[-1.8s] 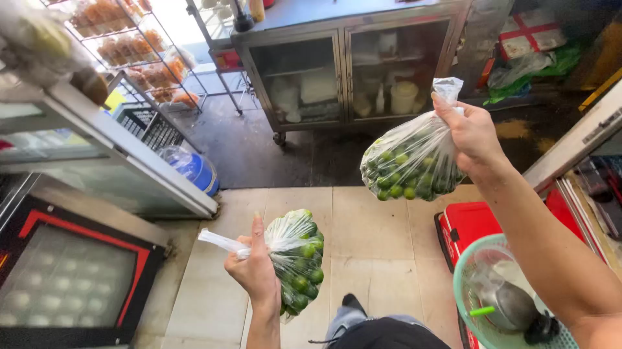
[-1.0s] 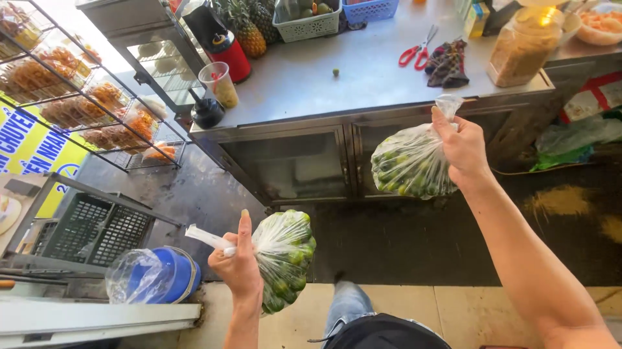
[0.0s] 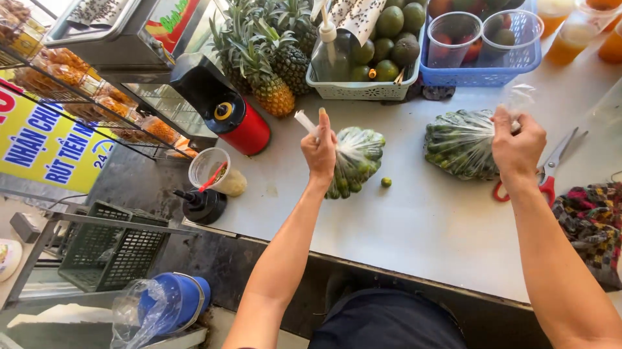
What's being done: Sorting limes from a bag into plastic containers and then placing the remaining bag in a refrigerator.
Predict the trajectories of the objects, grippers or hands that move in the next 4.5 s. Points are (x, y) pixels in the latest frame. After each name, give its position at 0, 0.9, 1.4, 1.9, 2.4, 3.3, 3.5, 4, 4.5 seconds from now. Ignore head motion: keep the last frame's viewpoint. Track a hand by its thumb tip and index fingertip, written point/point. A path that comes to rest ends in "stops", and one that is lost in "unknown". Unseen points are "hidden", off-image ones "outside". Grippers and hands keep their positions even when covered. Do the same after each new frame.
smaller clear plastic bag of limes: (352, 160) (348, 141) (354, 136) (370, 121) (369, 119) (371, 125) (369, 128) stops
larger knotted plastic bag of limes: (465, 144) (471, 133) stops
left hand: (324, 118)/(331, 144) (357, 143)/(344, 121) (346, 136)/(345, 133) (340, 132)/(335, 120) (381, 150)/(378, 148) (359, 142)/(353, 133) (360, 134)/(344, 110) (372, 155)/(362, 131) (365, 166)/(351, 134)
right hand: (498, 108)/(497, 123) (347, 104)/(352, 104) (366, 133)/(356, 122) (408, 97)/(408, 100) (406, 99)/(409, 97) (387, 134)/(383, 119) (388, 133)/(377, 119) (381, 152)/(371, 129) (373, 159)/(359, 142)

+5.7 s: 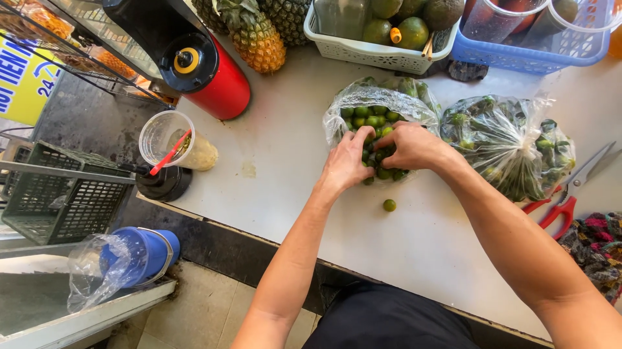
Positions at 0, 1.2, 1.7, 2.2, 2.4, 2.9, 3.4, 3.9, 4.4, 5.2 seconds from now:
small handful of green limes: (385, 150) (505, 9) hidden hidden hidden hidden (489, 28) (489, 28) (489, 28) hidden
small handful of green limes: hidden hidden hidden hidden (368, 140) outside outside (510, 6) (510, 6) hidden
left hand: (371, 173)/(371, 131) (370, 173)/(370, 129) (372, 168)/(376, 128) (371, 161)/(380, 136) (376, 156)/(376, 132) outside outside (398, 86)/(392, 92) (364, 160)/(352, 128) (363, 178)/(358, 146)
right hand: (384, 164)/(376, 148) (486, 20)/(479, 2) unknown

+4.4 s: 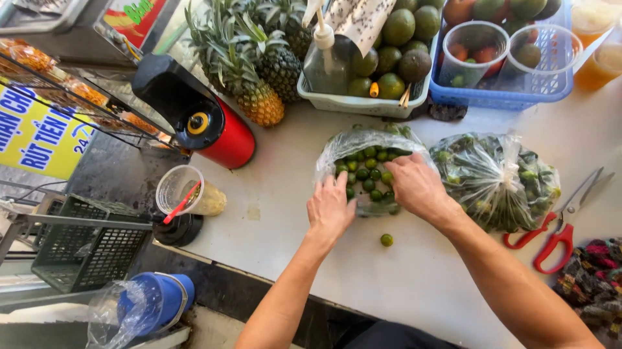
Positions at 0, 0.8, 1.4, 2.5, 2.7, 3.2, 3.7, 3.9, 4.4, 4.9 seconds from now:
double handful of green limes: hidden (372, 194) (371, 192) (368, 184) (369, 183) (387, 143) (488, 31) (469, 49) (466, 54) (466, 54)
left hand: (358, 203)/(344, 174) (360, 219)/(353, 190) (372, 227)/(355, 177) (371, 211)/(370, 177) (370, 211)/(368, 177) (385, 171)/(391, 129) (486, 44)/(487, 33) (472, 56)/(468, 45) (461, 31)/(459, 23) (360, 188)/(344, 191)
right hand: (396, 181)/(389, 164) (386, 225)/(379, 186) (383, 213)/(379, 164) (369, 183)/(372, 169) (370, 183)/(374, 167) (395, 141)/(398, 114) (487, 15)/(485, 5) (479, 29)/(472, 28) (479, 48)/(475, 52) (378, 190)/(373, 179)

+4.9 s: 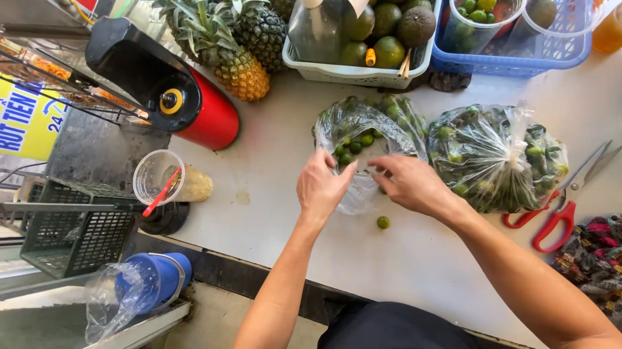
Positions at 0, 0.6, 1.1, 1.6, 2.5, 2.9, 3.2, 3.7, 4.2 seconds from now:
smaller clear plastic bag of limes: (367, 143) (377, 130) (372, 134) (364, 136) (367, 150) stops
double handful of green limes: hidden hidden hidden (362, 140) (352, 148) (349, 148) (349, 146) (347, 144) (353, 135)
left hand: (357, 172)/(340, 175) (303, 147)/(307, 143) (367, 162)/(361, 161) (363, 167)/(340, 132) (350, 180)/(333, 133) (344, 176)/(334, 132) (340, 177)/(337, 140) (339, 165)/(345, 129) (346, 155)/(355, 119)
right hand: (377, 175)/(371, 162) (406, 139)/(400, 87) (405, 139)/(393, 128) (379, 151)/(368, 123) (358, 177)/(356, 141) (352, 172)/(346, 137) (351, 167)/(343, 135) (347, 152)/(342, 127) (360, 142)/(352, 113)

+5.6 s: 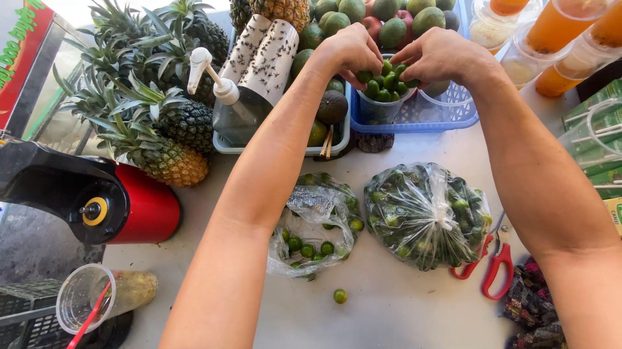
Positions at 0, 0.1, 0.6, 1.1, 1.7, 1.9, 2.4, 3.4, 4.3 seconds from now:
small handful of green limes: hidden hidden hidden hidden hidden hidden (286, 255) (312, 268) (320, 267)
left hand: (379, 77)/(382, 67) (380, 73)/(379, 65) (386, 57)/(374, 42) (377, 53)/(374, 52) (259, 213)/(247, 206) (276, 246)/(274, 234) (269, 254)/(267, 246) (290, 264)/(287, 255) (287, 266)/(281, 256)
right hand: (406, 76)/(394, 60) (408, 70)/(397, 54) (396, 75)/(402, 59) (400, 65)/(403, 59) (295, 256)/(283, 245) (291, 230)/(280, 213) (286, 268)/(281, 248) (312, 280)/(307, 267) (323, 275)/(314, 253)

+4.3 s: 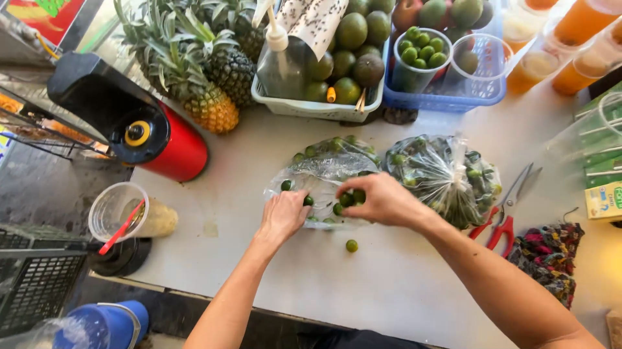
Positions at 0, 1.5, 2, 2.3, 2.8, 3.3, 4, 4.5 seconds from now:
small handful of green limes: (350, 199) (438, 35) (441, 19) (434, 35) (439, 33) stops
a few dark green limes: (307, 201) (416, 33) stops
left hand: (310, 208)/(305, 199) (429, 40)/(413, 44) (420, 50)/(404, 48) (435, 54)/(425, 42) (396, 15)/(402, 12) (414, 24)/(404, 32) (395, 18)/(391, 6) (323, 157)/(321, 146)
right hand: (351, 207)/(344, 190) (439, 29)/(450, 33) (432, 25)/(445, 8) (438, 30)/(441, 21) (449, 28)/(447, 18) (443, 40)/(440, 31) (462, 71)/(457, 62) (475, 166)/(477, 163)

